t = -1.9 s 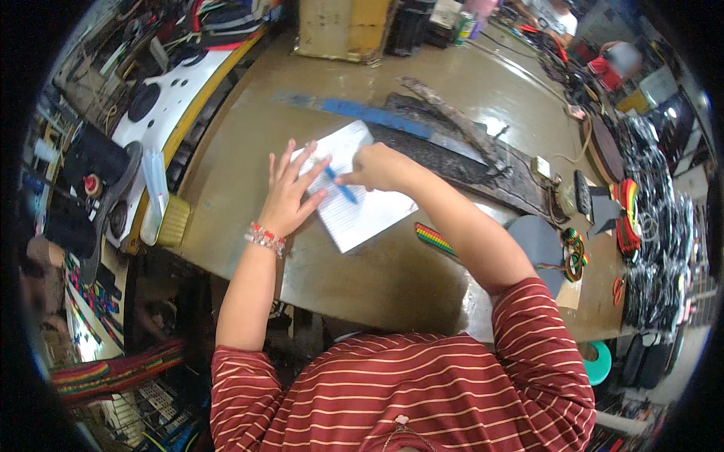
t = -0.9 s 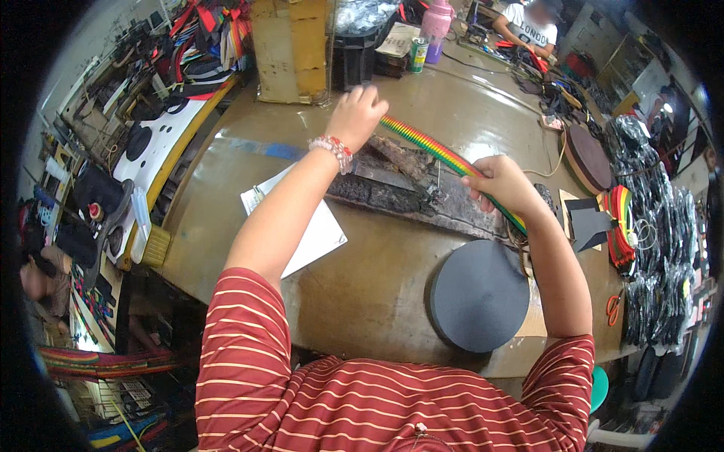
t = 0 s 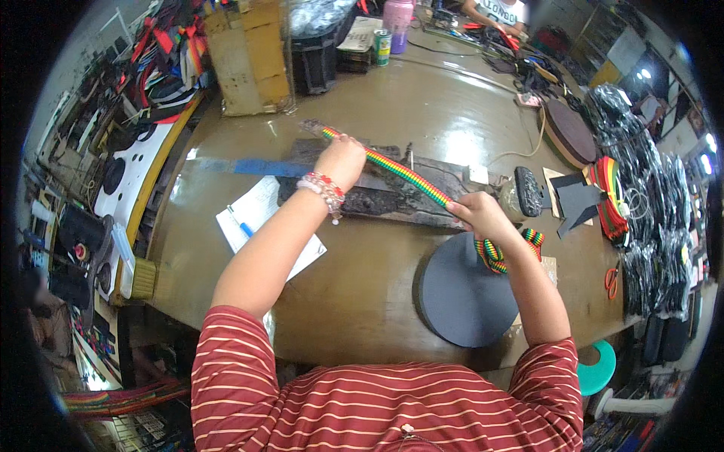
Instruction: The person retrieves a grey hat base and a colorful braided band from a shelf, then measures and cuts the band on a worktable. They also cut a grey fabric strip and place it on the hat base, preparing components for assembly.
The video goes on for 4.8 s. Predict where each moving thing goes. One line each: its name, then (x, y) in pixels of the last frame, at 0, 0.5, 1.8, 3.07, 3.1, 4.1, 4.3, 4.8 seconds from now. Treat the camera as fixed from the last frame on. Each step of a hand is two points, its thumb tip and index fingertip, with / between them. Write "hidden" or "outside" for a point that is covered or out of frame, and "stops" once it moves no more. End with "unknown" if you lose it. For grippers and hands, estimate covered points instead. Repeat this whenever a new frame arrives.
long red-yellow-green striped band: (436, 195) (430, 200) (439, 154) (434, 202) (434, 202) (442, 189) (435, 158) (428, 177)
left hand: (355, 156)/(347, 149) (379, 155)/(347, 157) (359, 105)/(360, 102) (349, 152)/(346, 151) (349, 153)/(346, 151) (371, 131)/(376, 124) (349, 118)/(351, 115) (349, 147)/(343, 136)
right hand: (448, 205)/(462, 222) (439, 208)/(448, 226) (434, 168)/(432, 156) (438, 208)/(444, 216) (437, 209)/(444, 216) (418, 157)/(419, 167) (437, 173)/(447, 178) (436, 183)/(451, 195)

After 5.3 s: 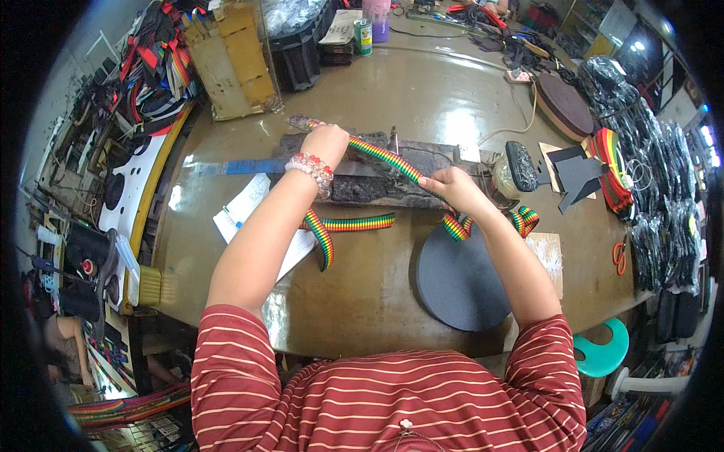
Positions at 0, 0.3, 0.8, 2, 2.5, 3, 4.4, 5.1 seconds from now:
long red-yellow-green striped band: (416, 177) (416, 176) (470, 190) (427, 168) (434, 159) (450, 210) (505, 227) (457, 257)
short striped band piece: hidden hidden (322, 200) hidden hidden hidden (236, 303) (236, 303)
left hand: (333, 143)/(331, 145) (330, 144)/(327, 140) (314, 182)/(318, 152) (344, 135)/(343, 131) (337, 140)/(332, 125) (375, 141)/(337, 144) outside (422, 442)/(440, 430)
right hand: (419, 182)/(433, 195) (419, 181)/(433, 197) (471, 167)/(461, 188) (418, 157)/(428, 164) (429, 161)/(443, 177) (426, 181)/(439, 201) (506, 228)/(524, 202) (461, 273)/(464, 250)

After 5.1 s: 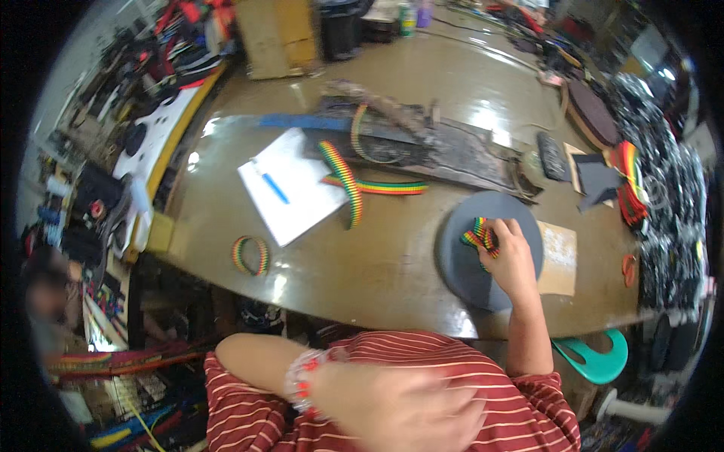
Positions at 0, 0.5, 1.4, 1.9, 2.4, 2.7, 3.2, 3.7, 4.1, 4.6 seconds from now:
long red-yellow-green striped band: (480, 236) (449, 229) (202, 185) stops
short striped band piece: (346, 180) (346, 180) (346, 180) (435, 224) (407, 267) (469, 254) (468, 247) (467, 241) (411, 223) (411, 300)
short striped band piece: (250, 255) (250, 255) (250, 255) (250, 255) (250, 255) (250, 255) (250, 255) (260, 287) (352, 277) (418, 255)
left hand: (441, 413)/(461, 400) (444, 277)/(445, 237) (290, 196)/(296, 179) (425, 234)/(423, 236) (438, 236)/(436, 246) (464, 270)/(465, 272) (456, 348)/(432, 317) (276, 240)/(275, 238) (389, 237)/(390, 244) (421, 284)/(414, 276)
right hand: (483, 251)/(488, 228) (444, 245)/(446, 220) (452, 449)/outside (436, 221)/(439, 201) (453, 219)/(462, 229) (461, 212)/(467, 230) (444, 216)/(438, 232) (444, 232)/(447, 227) (389, 224)/(394, 217) (407, 209)/(404, 227)

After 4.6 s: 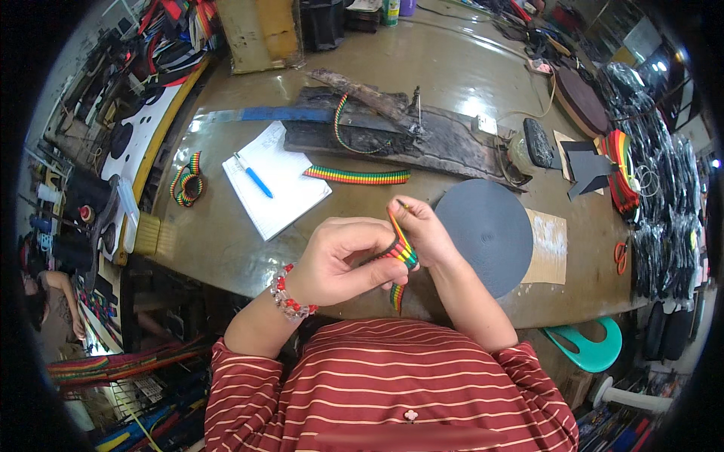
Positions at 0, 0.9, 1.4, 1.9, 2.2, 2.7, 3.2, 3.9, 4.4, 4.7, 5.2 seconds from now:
short striped band piece: (398, 292) (446, 241) (451, 126) (427, 122) (425, 123) (426, 123) (363, 218) (356, 216) (354, 221) (361, 212) (397, 241)
short striped band piece: (402, 246) (240, 151) (388, 120) (403, 125) (404, 126) (406, 126) (347, 229) (291, 258) (287, 259) (325, 235) (325, 235)
left hand: (403, 277)/(396, 269) (204, 111)/(211, 103) (392, 107)/(385, 110) (410, 107)/(404, 110) (410, 109)/(404, 111) (411, 108)/(404, 110) (344, 214)/(337, 214) (343, 215)/(341, 213) (322, 213)/(326, 204) (203, 167)/(194, 154) (315, 169)/(312, 156)
right hand: (391, 199)/(389, 218) (452, 201)/(437, 197) (452, 120)/(458, 123) (428, 108)/(430, 122) (427, 111)/(430, 123) (427, 111)/(429, 124) (374, 209)/(369, 201) (361, 235)/(355, 227) (363, 224)/(352, 214) (356, 217)/(359, 204) (430, 177)/(441, 182)

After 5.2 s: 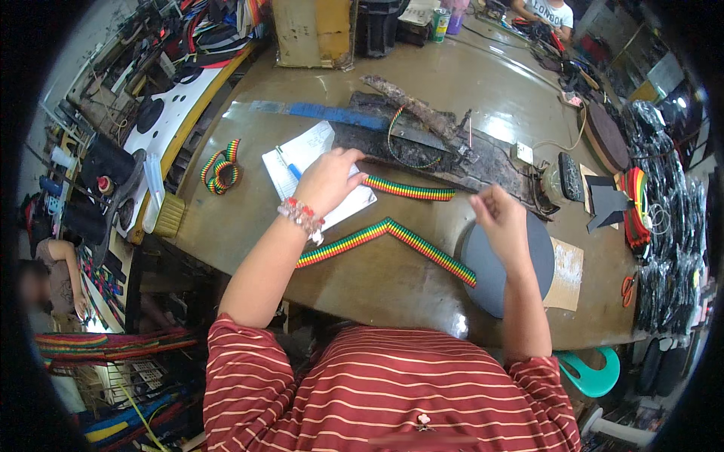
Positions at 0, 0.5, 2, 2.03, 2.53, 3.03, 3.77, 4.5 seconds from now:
short striped band piece: (405, 191) (405, 191) (385, 185) (385, 184) (380, 182) (365, 174) (377, 152) (371, 157)
short striped band piece: (391, 148) (391, 148) (391, 148) (391, 148) (391, 148) (565, 175) (587, 171) (479, 169)
left hand: (360, 175)/(357, 162) (226, 178)/(213, 163) (436, 203)/(439, 190) (433, 205)/(434, 194) (423, 216)/(424, 207) (439, 168)/(428, 169) (457, 127)/(450, 125) (457, 129)/(449, 128)
right hand: (474, 198)/(483, 204) (485, 225)/(491, 224) (482, 227)/(489, 228) (479, 224)/(487, 224) (432, 170)/(429, 161) (570, 176)/(570, 168) (593, 188)/(578, 139) (475, 132)/(476, 142)

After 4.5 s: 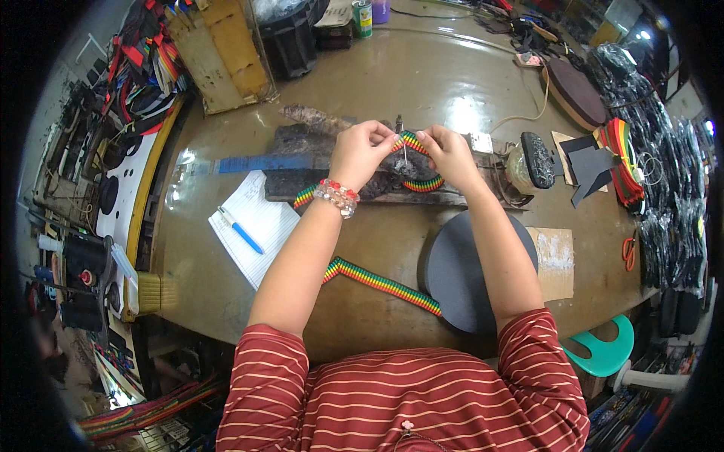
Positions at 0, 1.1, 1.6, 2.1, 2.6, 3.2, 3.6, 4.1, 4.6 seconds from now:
short striped band piece: (310, 193) (295, 293) (291, 293) (296, 286) (294, 286) (310, 229) (279, 288) (283, 291) (318, 325)
short striped band piece: (390, 287) (390, 287) (390, 287) (390, 287) (390, 287) (390, 287) (367, 283) (358, 278) (423, 262)
short striped band piece: (330, 271) (330, 271) (330, 271) (330, 271) (330, 271) (330, 271) (268, 304) (273, 304) (309, 345)
short striped band piece: (430, 175) (430, 277) (382, 242) (375, 235) (424, 278) (378, 246) (368, 282) (359, 277) (432, 269)
left hand: (395, 137)/(387, 138) (371, 232)/(362, 233) (368, 232)/(362, 232) (364, 234)/(362, 232) (362, 234)/(362, 231) (336, 222)/(331, 223) (339, 260)/(329, 252) (346, 267)/(337, 261) (347, 308)/(355, 317)
right hand: (415, 135)/(422, 144) (403, 236)/(404, 232) (389, 241)/(386, 234) (387, 253)/(383, 248) (381, 242)/(377, 238) (401, 271)/(392, 235) (396, 300)/(399, 281) (363, 287)/(366, 267) (365, 313)/(355, 292)

